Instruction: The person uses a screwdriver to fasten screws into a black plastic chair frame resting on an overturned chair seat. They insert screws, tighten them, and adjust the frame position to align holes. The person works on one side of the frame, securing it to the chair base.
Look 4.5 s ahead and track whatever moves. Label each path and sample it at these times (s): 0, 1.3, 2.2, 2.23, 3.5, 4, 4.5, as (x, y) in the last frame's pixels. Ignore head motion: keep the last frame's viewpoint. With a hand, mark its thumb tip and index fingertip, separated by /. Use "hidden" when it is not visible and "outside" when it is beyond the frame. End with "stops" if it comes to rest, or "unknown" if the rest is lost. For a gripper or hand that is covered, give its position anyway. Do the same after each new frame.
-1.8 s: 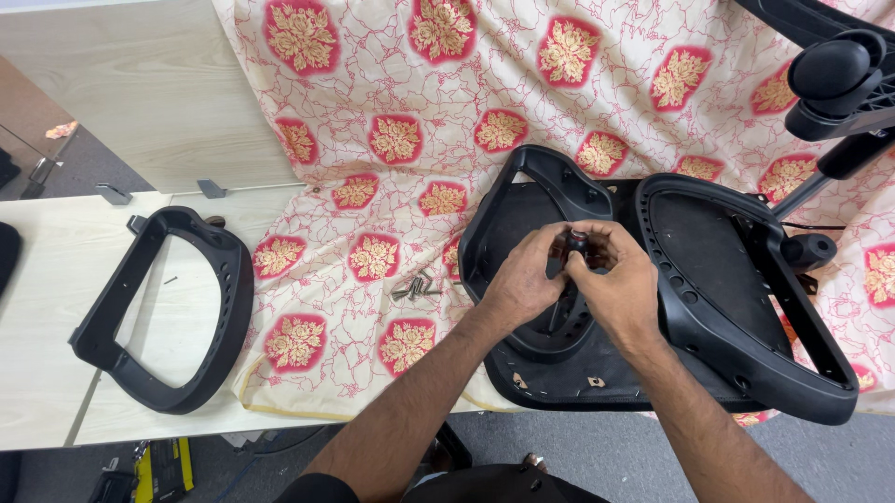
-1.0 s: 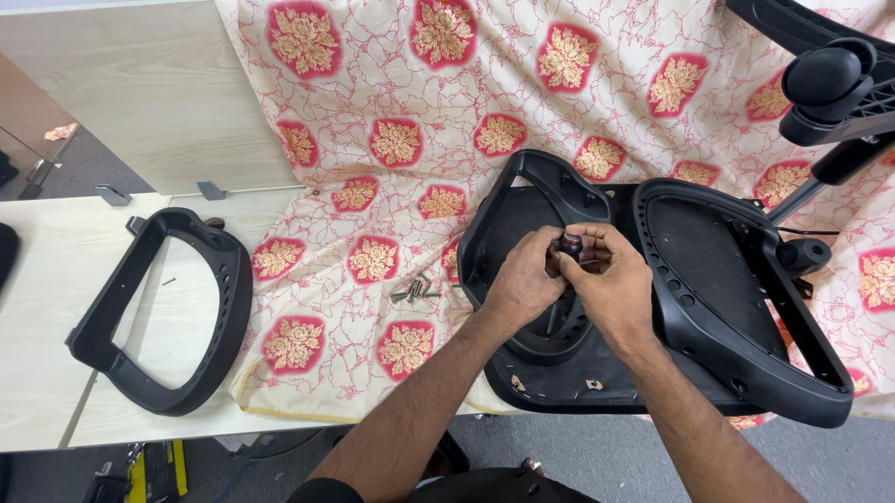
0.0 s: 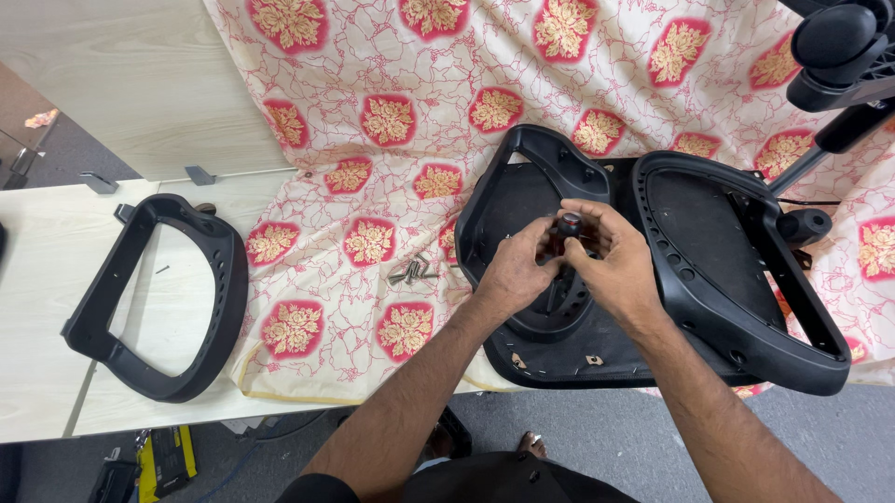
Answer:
left hand: (569, 261)/(564, 227) (579, 256)/(568, 232) (585, 255)/(581, 230) (584, 256)/(581, 230) (575, 257)/(578, 230) (581, 253)/(573, 226) (587, 254)/(576, 231)
right hand: (569, 242)/(567, 206) (546, 302)/(559, 301) (552, 294)/(557, 296) (553, 295)/(556, 296) (553, 294)/(551, 299) (551, 298)/(554, 303) (553, 283)/(557, 280)

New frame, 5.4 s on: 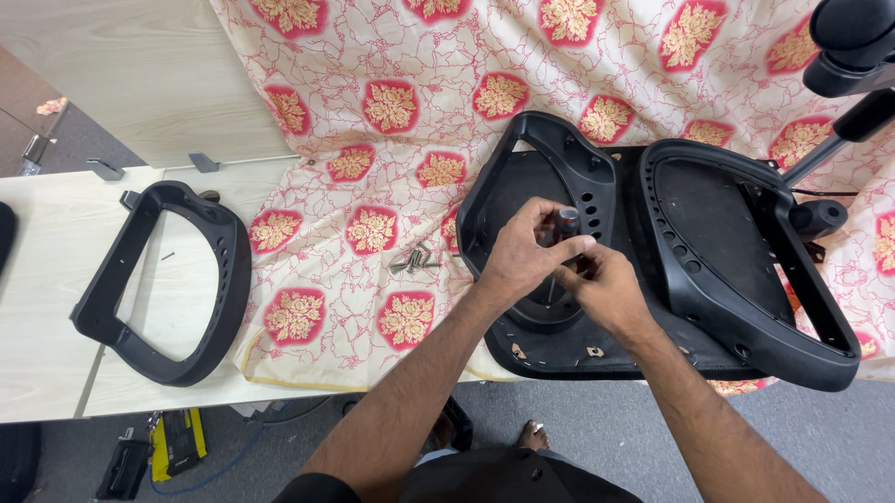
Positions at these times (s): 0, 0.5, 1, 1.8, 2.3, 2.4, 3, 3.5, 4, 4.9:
red and black screwdriver: (564, 235) (590, 249) (552, 258) stops
black plastic armrest frame: (583, 194) (583, 194) (583, 194) (583, 194) (587, 203) (590, 203) (588, 207) (588, 209) stops
left hand: (586, 241)/(566, 217) (535, 304)/(534, 310) (538, 314)/(542, 320) (540, 316)/(540, 319) (541, 307)/(542, 309) (543, 304)/(545, 305) (543, 310)/(543, 308) (540, 307)/(541, 307) stops
right hand: (554, 269)/(561, 268) (568, 255)/(566, 235) (562, 253)/(543, 247) (552, 292)/(554, 292) (560, 305)/(561, 314) (561, 306)/(561, 315) (557, 307)/(550, 314) stops

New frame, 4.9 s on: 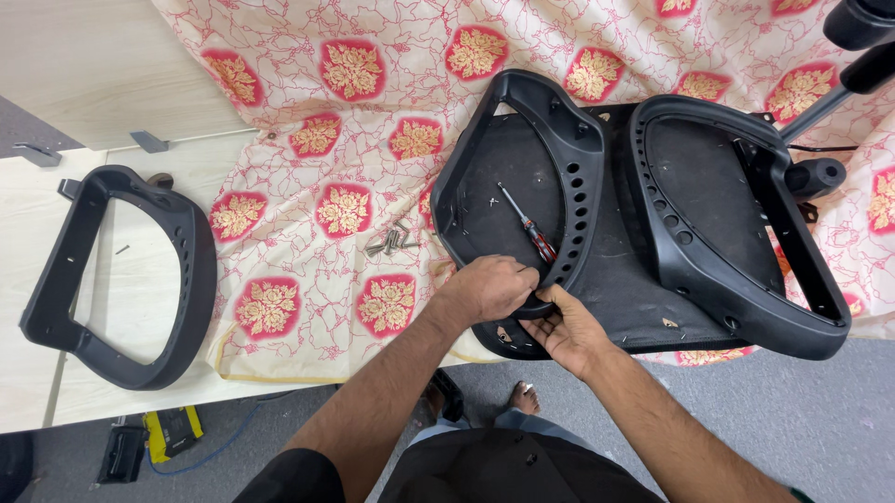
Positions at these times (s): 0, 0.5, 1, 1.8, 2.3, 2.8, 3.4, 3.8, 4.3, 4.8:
red and black screwdriver: (534, 235) (534, 235) (534, 235) (534, 235) (534, 235) (520, 209) (595, 255) (612, 318) (630, 309) (623, 231)
small metal screw: hidden hidden hidden (508, 217) (481, 235) (466, 232) hidden hidden hidden hidden
left hand: (527, 287)/(522, 287) (527, 294)/(523, 290) (527, 276)/(519, 272) (505, 225)/(511, 226) (488, 234)/(490, 228) (471, 231)/(475, 228) (447, 203)/(436, 193) (460, 199)/(442, 208) (471, 223)/(458, 232) (489, 259)/(464, 259)
right hand: (540, 291)/(536, 297) (540, 293)/(533, 300) (566, 283)/(602, 287) (513, 218)/(513, 217) (502, 204)/(502, 197) (519, 218)/(524, 216) (601, 199)/(589, 200) (573, 250)/(584, 272) (602, 247)/(609, 244) (611, 246)/(621, 224)

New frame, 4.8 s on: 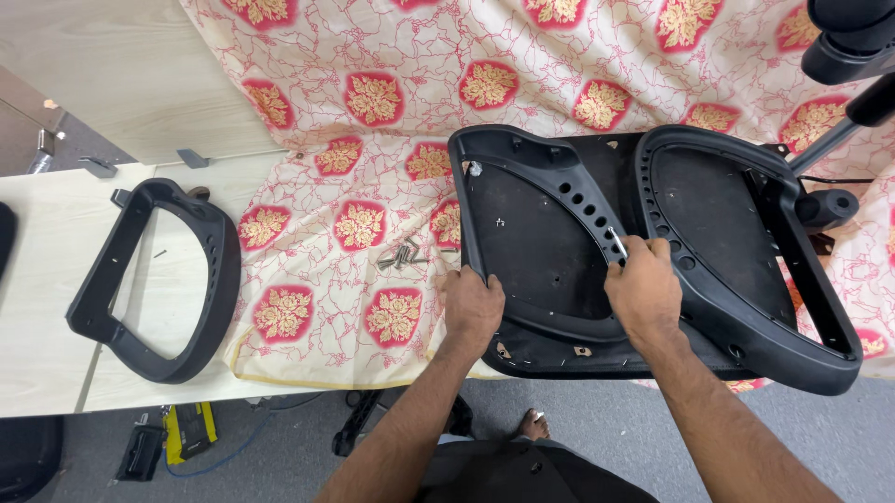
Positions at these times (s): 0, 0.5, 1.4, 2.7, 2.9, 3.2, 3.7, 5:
red and black screwdriver: (622, 251) (618, 302) (590, 244) (565, 248) (573, 243) (569, 241) (577, 245) (592, 254)
left hand: (495, 276)/(472, 276) (537, 299)/(536, 293) (558, 301)/(566, 301) (542, 288)/(553, 280) (545, 270)/(554, 264) (545, 245)/(554, 221) (568, 267)/(571, 236) (589, 267)/(582, 249)
right hand: (613, 267)/(624, 247) (557, 297)/(543, 290) (575, 243)/(624, 194) (559, 264)/(562, 215) (558, 254)/(572, 220) (569, 252)/(567, 218) (557, 250)/(576, 224) (574, 256)/(587, 229)

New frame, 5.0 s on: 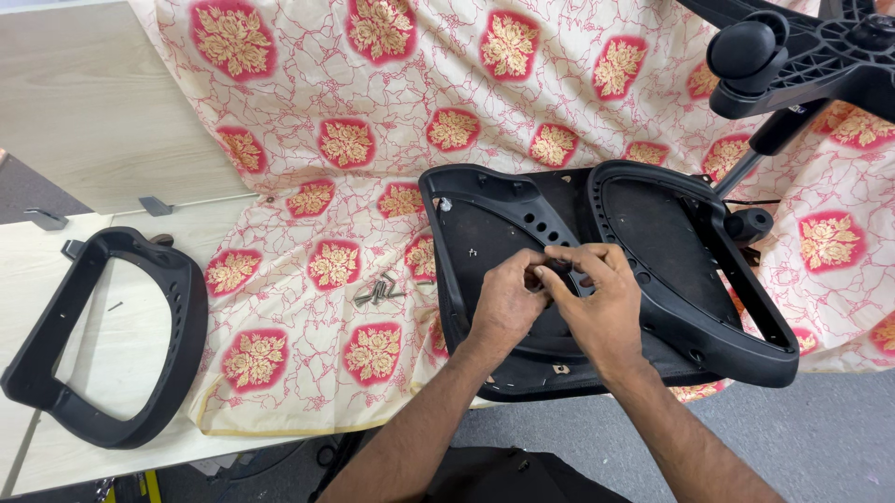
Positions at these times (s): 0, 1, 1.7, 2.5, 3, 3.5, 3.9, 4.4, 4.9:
red and black screwdriver: (557, 271) (536, 283) (536, 290) (538, 280) (545, 274) (547, 266) (545, 272) (540, 269) (536, 267)
left hand: (555, 285)/(547, 269) (555, 311)/(546, 286) (559, 323)/(543, 302) (557, 301)/(550, 285) (575, 312)/(548, 288) (563, 304)/(540, 289) (557, 298)/(548, 283) (545, 295)/(540, 268) (542, 289)/(539, 264)
right hand: (541, 273)/(551, 249) (547, 292)/(552, 279) (549, 308)/(548, 307) (550, 291)/(545, 288) (544, 280)/(561, 286) (540, 283)/(552, 280) (532, 293)/(540, 285) (533, 286)/(531, 253) (531, 280)/(536, 249)

